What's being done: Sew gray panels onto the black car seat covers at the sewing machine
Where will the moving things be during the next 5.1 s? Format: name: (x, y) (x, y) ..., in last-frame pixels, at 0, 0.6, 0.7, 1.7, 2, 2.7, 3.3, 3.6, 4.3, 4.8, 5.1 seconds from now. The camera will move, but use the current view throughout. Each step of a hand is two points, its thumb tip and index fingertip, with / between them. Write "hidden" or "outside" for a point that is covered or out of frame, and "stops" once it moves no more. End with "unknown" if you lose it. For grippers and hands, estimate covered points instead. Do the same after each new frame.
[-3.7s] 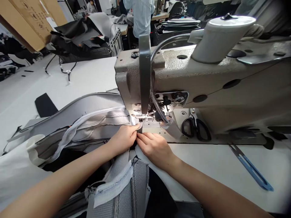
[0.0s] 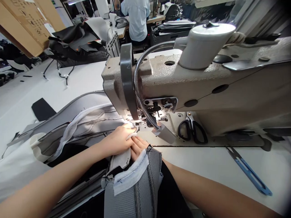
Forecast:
black and gray car seat cover: (84, 151) (82, 150) (82, 150) (81, 154) (81, 157) (75, 164) outside outside outside hidden hidden
left hand: (130, 138)/(137, 137) (134, 137)/(134, 141) (135, 137)/(135, 140) (131, 134)/(135, 137) (128, 134)/(134, 134) (119, 132)/(119, 129) outside unknown
right hand: (130, 149)/(125, 145) (126, 152)/(124, 143) (125, 154)/(123, 144) (131, 144)/(124, 139) (132, 146)/(128, 144) (132, 150)/(135, 148) (65, 156)/(29, 162) (65, 145)/(43, 143) unknown

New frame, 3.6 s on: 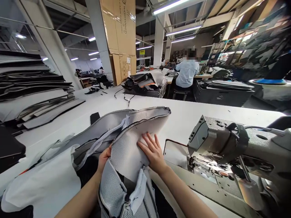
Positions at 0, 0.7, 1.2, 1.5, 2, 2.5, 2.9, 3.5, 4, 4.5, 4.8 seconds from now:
black and gray car seat cover: (86, 167) (84, 177) (47, 184) (45, 191) (73, 188) (86, 176) (81, 176) (79, 185) (86, 178) (97, 164) (87, 182)
right hand: (145, 151)/(139, 143) (144, 181)/(132, 169) outside/(110, 211) (132, 182)/(126, 178) (126, 133)/(130, 131) (134, 141)/(135, 147) (125, 138)/(130, 140) (123, 141)/(126, 143) (124, 142)/(126, 144) (130, 177)/(132, 152) (147, 193)/(147, 189)

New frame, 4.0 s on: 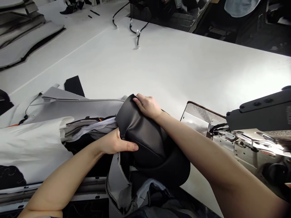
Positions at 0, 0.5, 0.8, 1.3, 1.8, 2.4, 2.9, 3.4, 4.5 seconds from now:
black and gray car seat cover: (89, 144) (99, 133) (89, 160) (96, 162) (97, 166) (97, 163) (97, 167) (103, 174) (107, 178)
left hand: (138, 149)/(144, 133) (134, 120)/(130, 123) (141, 114)/(140, 113) (149, 119)/(147, 114) (152, 120)/(144, 110) (152, 121)/(148, 114) (155, 120)/(151, 118) (179, 167)/(165, 165) (164, 164)/(159, 161)
right hand: (132, 102)/(135, 104) (148, 151)/(148, 118) (168, 166)/(165, 158) (171, 149)/(162, 120) (171, 141)/(186, 100) (172, 158)/(159, 133) (171, 172)/(156, 152) (177, 147)/(170, 145) (180, 155)/(165, 147)

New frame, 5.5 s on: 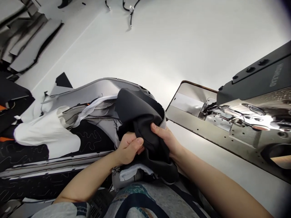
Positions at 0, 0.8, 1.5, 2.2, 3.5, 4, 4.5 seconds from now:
black and gray car seat cover: (93, 139) (97, 138) (97, 140) (94, 140) (150, 140) (166, 133) (159, 134)
left hand: (143, 137)/(136, 151) (148, 148)/(144, 146) (146, 140)/(141, 150) (148, 138)/(144, 152) (215, 135)/(197, 143) (214, 132)/(197, 140) (193, 118)/(183, 128)
right hand: (151, 124)/(144, 119) (147, 133)/(143, 130) (147, 131)/(144, 130) (150, 131)/(150, 134) unknown

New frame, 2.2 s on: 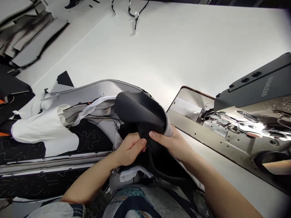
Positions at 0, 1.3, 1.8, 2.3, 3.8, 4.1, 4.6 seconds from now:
black and gray car seat cover: (93, 139) (149, 141) (165, 135) (158, 136) (149, 138) (147, 138) (155, 137)
left hand: (146, 140)/(142, 153) (211, 140)/(194, 147) (210, 136)/(194, 144) (191, 122)/(181, 131) (196, 139)/(183, 151) (197, 139)/(180, 149) (200, 129)/(183, 139)

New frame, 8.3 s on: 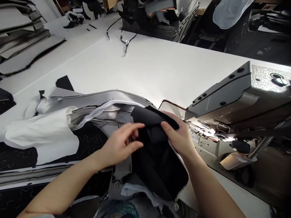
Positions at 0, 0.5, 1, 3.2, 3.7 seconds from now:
black and gray car seat cover: (91, 144) (86, 144) (88, 143) (75, 104) (109, 108)
left hand: (141, 141)/(142, 127) (136, 123)/(137, 131) (138, 141)/(144, 125) unknown
right hand: (161, 119)/(160, 112) (157, 123)/(158, 112) (150, 122)/(150, 115) (144, 154)/(139, 151) (129, 126)/(132, 113)

